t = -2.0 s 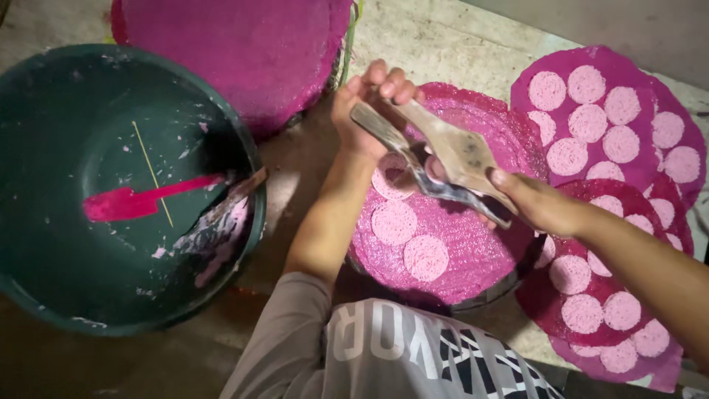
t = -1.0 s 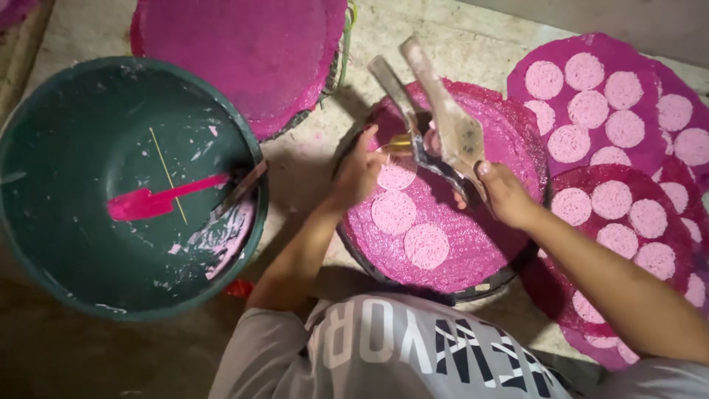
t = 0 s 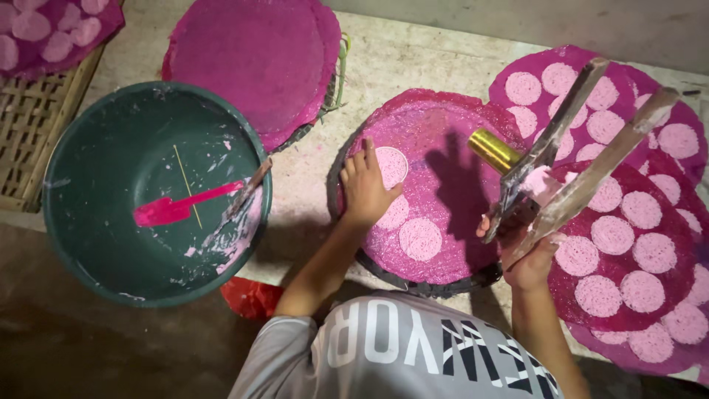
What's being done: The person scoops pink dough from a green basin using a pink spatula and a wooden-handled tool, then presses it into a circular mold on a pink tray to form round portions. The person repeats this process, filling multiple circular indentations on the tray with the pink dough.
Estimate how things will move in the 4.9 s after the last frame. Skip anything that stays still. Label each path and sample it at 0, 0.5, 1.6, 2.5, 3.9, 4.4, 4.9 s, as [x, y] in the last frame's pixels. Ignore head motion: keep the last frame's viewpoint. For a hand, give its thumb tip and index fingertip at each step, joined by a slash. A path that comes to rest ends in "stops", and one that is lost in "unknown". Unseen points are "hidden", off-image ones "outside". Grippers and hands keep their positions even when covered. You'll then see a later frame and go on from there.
wooden dough press with brass nozzle: [543, 183] [568, 185] [515, 203] [515, 200] [376, 165] [386, 171] [373, 166]
white ring mold: [385, 167] [415, 130] [364, 190] [373, 201] [366, 197] stops
left hand: [402, 186]/[366, 135] [414, 135]/[382, 87] [374, 225]/[383, 196] [383, 226]/[360, 171] [295, 129]/[311, 132] [307, 135]/[325, 138] [297, 125]/[316, 132]
right hand: [563, 241]/[511, 198] [574, 251]/[521, 206] [517, 263]/[478, 222] [515, 258]/[477, 222] [406, 174]/[422, 188] [417, 178]/[437, 204] [406, 176]/[415, 189]

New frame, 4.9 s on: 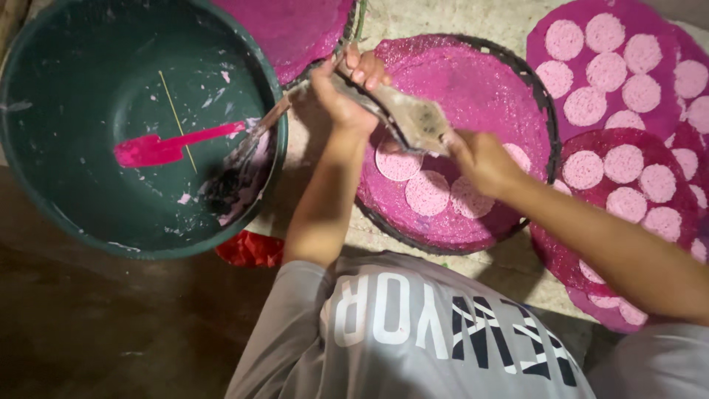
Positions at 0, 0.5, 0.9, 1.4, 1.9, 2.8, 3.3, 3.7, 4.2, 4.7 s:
wooden dough press with brass nozzle: [412, 120] [506, 140] [566, 174] [587, 172] [430, 358] [86, 227] [6, 284] [52, 221] [67, 207] [52, 200]
white ring mold: [399, 157] [400, 163] [397, 165] [420, 104] [415, 91] stops
pink spatula: [173, 145] [173, 145] [173, 145] [173, 145] [173, 145] [173, 145] [173, 145] [173, 145] [163, 128] [249, 60]
dough-smeared wooden stick: [250, 142] [250, 142] [250, 142] [250, 142] [250, 142] [250, 142] [88, 115] outside outside outside
left hand: [329, 59]/[351, 70] [380, 170]/[384, 139] [395, 194]/[388, 128] [443, 154]/[450, 63] [406, 353]/[423, 339] [107, 264]/[115, 244] [73, 288]/[69, 256] [104, 239]/[106, 218] [108, 214]/[108, 211] [90, 203]/[42, 200]
right hand: [449, 135]/[452, 151] [541, 197]/[497, 191] [583, 230]/[537, 206] [579, 229]/[541, 214] outside/[511, 334] [119, 159]/[16, 142] [157, 128]/[170, 140] [79, 166]/[76, 170] [163, 123]/[147, 116] [221, 87]/[233, 83]

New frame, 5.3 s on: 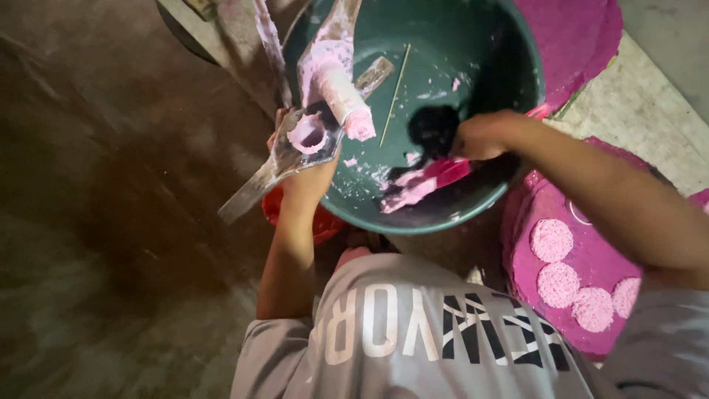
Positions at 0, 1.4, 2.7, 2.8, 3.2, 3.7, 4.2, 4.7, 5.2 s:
wooden dough press with brass nozzle: [318, 120] [323, 115] [330, 107] [334, 107] [330, 106] [379, 90] [339, 69] [392, 111] [388, 99]
pink spatula: [476, 153] [434, 145] [498, 118] [482, 130] [474, 144] [415, 179] [530, 199] [415, 258] [415, 258]
dough-smeared wooden stick: [273, 50] [283, 61] [288, 48] [290, 44] [285, 30] outside outside [458, 33] [662, 123]
lump of pink dough: [408, 192] [384, 161] [456, 145] [438, 156] [424, 157] [370, 98] [328, 72] [352, 109] [370, 105]
left hand: [338, 136]/[317, 113] [341, 138]/[317, 114] [346, 136]/[320, 109] [345, 136]/[319, 109] [344, 131]/[324, 112] [392, 122]/[381, 95] [358, 112]/[354, 92] [377, 184]/[416, 161] [403, 146]/[407, 134]
right hand: [459, 160]/[461, 159] [426, 162]/[423, 158] [486, 122]/[488, 122] [476, 138]/[473, 135] [464, 148]/[464, 137] [439, 179]/[422, 129] [511, 169]/[504, 141] [457, 142]/[448, 134] [631, 169]/[615, 136]

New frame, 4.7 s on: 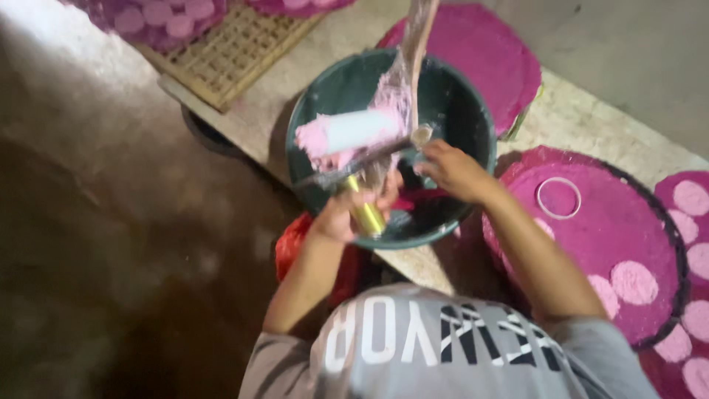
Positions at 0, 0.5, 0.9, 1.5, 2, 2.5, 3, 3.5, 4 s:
wooden dough press with brass nozzle: [366, 150] [362, 151] [364, 140] [350, 144] [371, 169] [364, 174] [360, 175] [354, 172] [323, 155]
dough-smeared wooden stick: [397, 97] [547, 120] [409, 172] [397, 188] [464, 163] [457, 180] [447, 200] [510, 162] [457, 185]
lump of pink dough: [338, 157] [349, 161] [372, 156] [370, 156] [389, 166] [380, 180] [375, 184] [359, 187] [343, 168]
left hand: [368, 201]/[392, 182] [382, 181]/[383, 173] [373, 161]/[339, 125] [357, 156]/[335, 127] [383, 191]/[376, 156] [373, 195]/[365, 163] [366, 198]/[355, 163] [367, 189]/[360, 164] [347, 169]/[343, 158]
right hand: [422, 170]/[414, 167] [538, 150]/[522, 134] [426, 205]/[419, 174] [414, 212]/[402, 183] [423, 194]/[412, 182] [410, 199]/[408, 189] [399, 208]/[393, 193] [457, 180]/[440, 170] [449, 197]/[436, 177]

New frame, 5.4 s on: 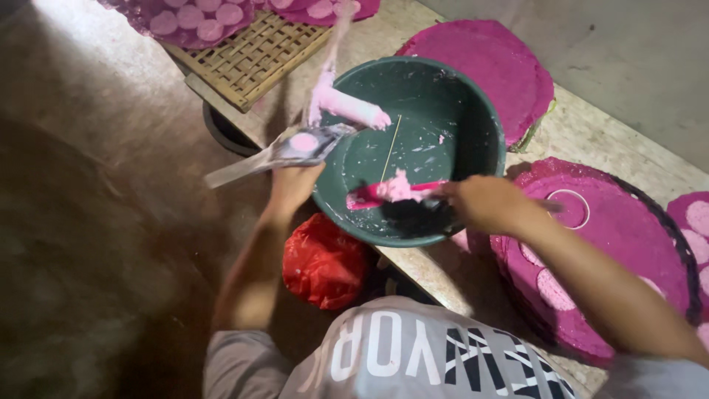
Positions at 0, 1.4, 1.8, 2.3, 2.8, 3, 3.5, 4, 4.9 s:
wooden dough press with brass nozzle: [314, 133] [629, 326] outside outside outside outside outside [699, 313] [591, 260]
white ring mold: [567, 209] [567, 209] [567, 209] [567, 209] [567, 209] [567, 209] [544, 273] stops
round tray lined with pink mesh: [596, 260] [596, 260] [568, 271] [577, 274] [552, 260] [565, 259] [580, 262] stops
dough-smeared wooden stick: [460, 195] [419, 184] stops
lump of pink dough: [395, 187] [374, 220] stops
left hand: [323, 158]/[316, 135] [592, 333]/[621, 307] [529, 197]/[516, 174] [507, 296]/[492, 280] [487, 318]/[487, 307] [495, 299]/[475, 273] [553, 304]/[558, 288] [526, 204]/[527, 176] [514, 186]/[525, 190]
right hand: [452, 204]/[442, 194] outside/[626, 334] outside/[654, 384] outside outside/[675, 375] outside/[686, 360] [695, 394]/[675, 352] [694, 379]/[655, 342] [640, 283]/[622, 332]

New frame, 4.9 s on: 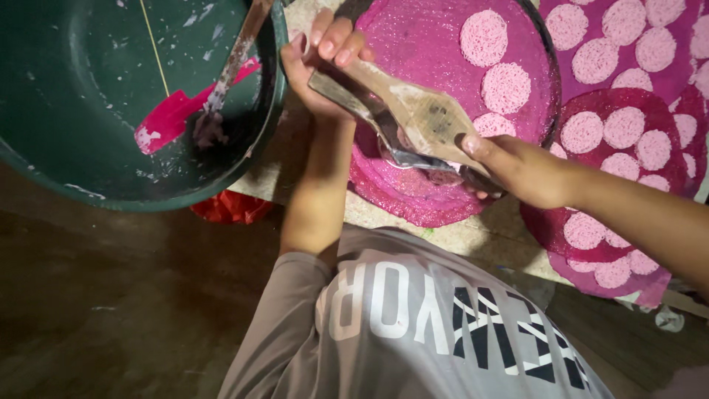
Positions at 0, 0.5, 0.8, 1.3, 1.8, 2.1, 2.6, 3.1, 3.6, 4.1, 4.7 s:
wooden dough press with brass nozzle: [421, 124] [428, 110] [417, 120] [435, 118] [454, 128] [497, 121] [571, 151] [599, 162] [505, 107] [471, 97] [464, 90]
white ring mold: [401, 144] [401, 144] [401, 144] [401, 144] [415, 142] [425, 140] [423, 140] [449, 111] stops
left hand: [301, 47]/[318, 48] [331, 14]/[348, 16] [319, 20]/[339, 21] [343, 12]/[359, 8] [383, 63]/[407, 78] [388, 135]/[404, 109] [418, 168]/[423, 88] [458, 112]/[458, 52] outside/[452, 20] [388, 10]/[407, 38] outside/[405, 23]
right hand: [475, 136]/[471, 188] [472, 130]/[475, 161] [461, 142]/[460, 181] [476, 133]/[474, 173] [494, 159]/[465, 166] [531, 164]/[489, 165] [587, 210]/[528, 176] [617, 225]/[561, 187] [547, 119]/[525, 168] [518, 106]/[518, 149] [507, 100]/[505, 139]

